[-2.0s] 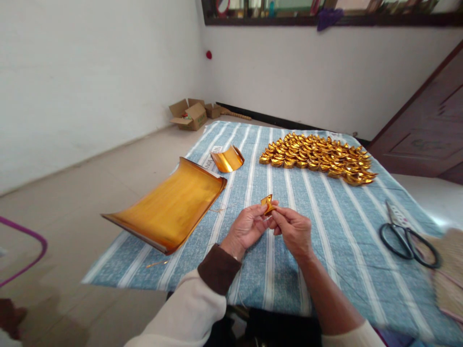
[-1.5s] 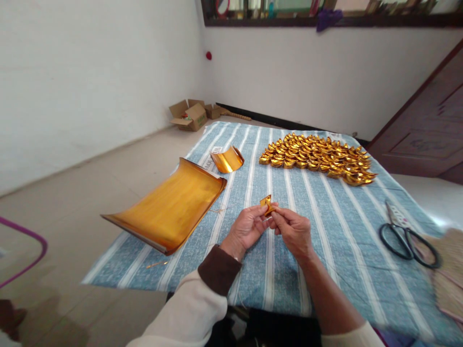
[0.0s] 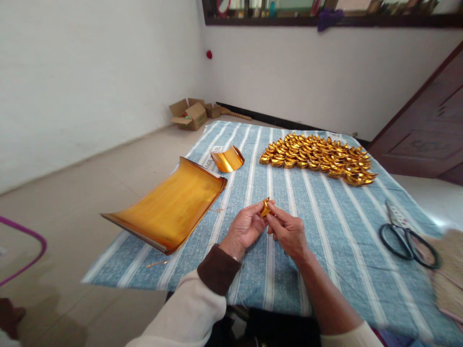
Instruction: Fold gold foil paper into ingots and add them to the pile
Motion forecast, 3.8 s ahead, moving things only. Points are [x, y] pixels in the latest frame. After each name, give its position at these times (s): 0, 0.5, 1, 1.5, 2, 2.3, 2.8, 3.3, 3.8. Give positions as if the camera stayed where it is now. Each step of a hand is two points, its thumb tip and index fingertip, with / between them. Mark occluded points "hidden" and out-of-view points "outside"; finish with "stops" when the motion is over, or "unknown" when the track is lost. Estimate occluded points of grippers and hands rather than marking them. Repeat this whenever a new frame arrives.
small folded gold foil ingot: [265, 207] [268, 211] [269, 215] [269, 217] [271, 220] [270, 219] [264, 208] stops
left hand: [266, 204]/[272, 202] [266, 205]/[271, 205] [270, 207]/[273, 209] [272, 208]/[276, 212] [274, 210]/[278, 219] [274, 209]/[277, 216] [261, 202]/[266, 201] stops
right hand: [268, 216]/[264, 203] [278, 209]/[274, 203] [274, 207]/[270, 205] [274, 208]/[272, 209] [276, 211]/[272, 209] [275, 210]/[272, 209] [272, 215]/[271, 206] [266, 215]/[262, 205] [269, 216]/[263, 202]

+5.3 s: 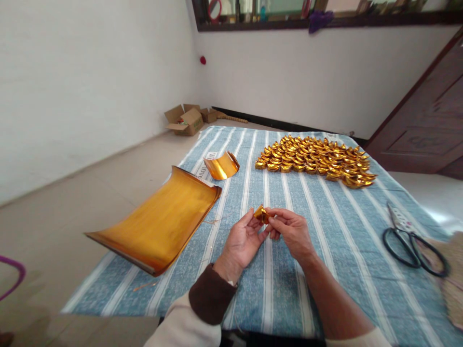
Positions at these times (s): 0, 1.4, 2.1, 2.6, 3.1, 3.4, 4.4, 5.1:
left hand: [253, 210]/[262, 210] [270, 220]/[272, 218] [271, 221]/[274, 220] [266, 215]/[270, 214] [267, 215]/[270, 214] [266, 216]/[270, 216] [270, 220]/[278, 222] [270, 224]/[279, 223]
right hand: [268, 219]/[265, 213] [270, 222]/[268, 217] [268, 223]/[265, 225] [265, 223]/[266, 227] [265, 221]/[267, 227] [264, 224]/[263, 224] [269, 218]/[270, 223] [270, 219]/[276, 225]

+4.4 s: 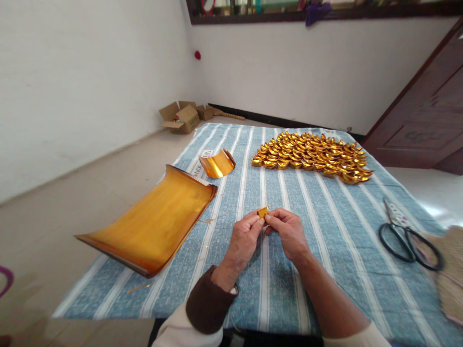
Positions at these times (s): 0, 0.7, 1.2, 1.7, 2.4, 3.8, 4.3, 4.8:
left hand: [266, 219]/[274, 221] [266, 222]/[275, 221] [266, 220]/[275, 219] [265, 219]/[269, 222] [263, 218]/[269, 218] [259, 215]/[262, 215] [254, 212]/[260, 209] [254, 211]/[259, 210]
right hand: [264, 216]/[266, 221] [266, 218]/[272, 224] [264, 217]/[262, 221] [265, 221]/[253, 218] [262, 222]/[255, 220] [262, 221]/[257, 216] [264, 218]/[261, 214] [266, 216]/[265, 213]

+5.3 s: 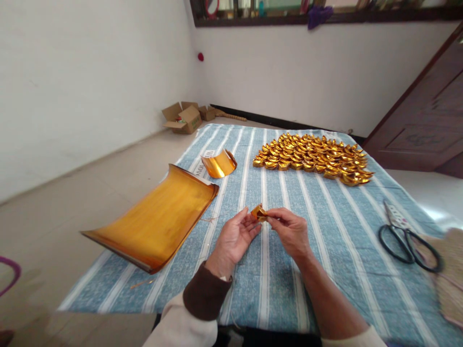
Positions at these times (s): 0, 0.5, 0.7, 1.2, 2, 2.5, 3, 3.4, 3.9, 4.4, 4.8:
small folded gold foil ingot: [258, 213] [261, 211] [262, 211] [258, 212] [257, 214] [258, 215] [257, 216] [261, 223] [261, 227] stops
left hand: [248, 209]/[255, 211] [259, 216]/[261, 210] [262, 218]/[262, 214] [256, 211]/[259, 211] [258, 212]/[260, 211] [257, 213]/[260, 211] [257, 213]/[259, 211] [263, 218]/[265, 218] [264, 220]/[267, 220] [261, 220]/[263, 220] [260, 220]/[263, 218]
right hand: [268, 218]/[265, 216] [267, 222]/[265, 213] [265, 221]/[264, 213] [266, 220]/[262, 218] [263, 223]/[256, 220] [263, 223]/[255, 222] [262, 222]/[257, 213] [269, 216]/[264, 214] [267, 219]/[264, 217] stops

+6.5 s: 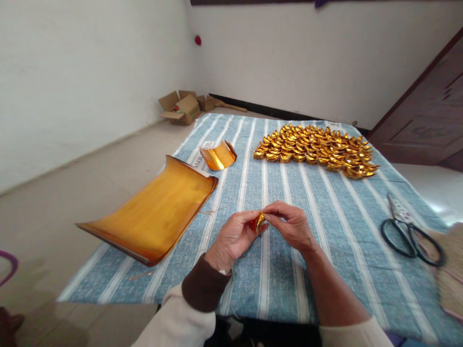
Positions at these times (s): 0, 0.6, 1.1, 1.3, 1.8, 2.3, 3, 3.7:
small folded gold foil ingot: [258, 223] [257, 223] [258, 221] [257, 211] [257, 206] [269, 214] stops
left hand: [261, 213]/[261, 215] [262, 215]/[261, 215] [261, 212]/[260, 213] [255, 204]/[259, 203] [256, 206]/[260, 202] [264, 214]/[263, 209] [267, 214]/[270, 213] [266, 214]/[268, 213]
right hand: [264, 216]/[261, 217] [261, 219]/[260, 218] [262, 218]/[261, 216] [265, 215]/[265, 206] [264, 214]/[259, 211] [275, 220]/[270, 223] [274, 218]/[273, 226] [274, 218]/[274, 225]

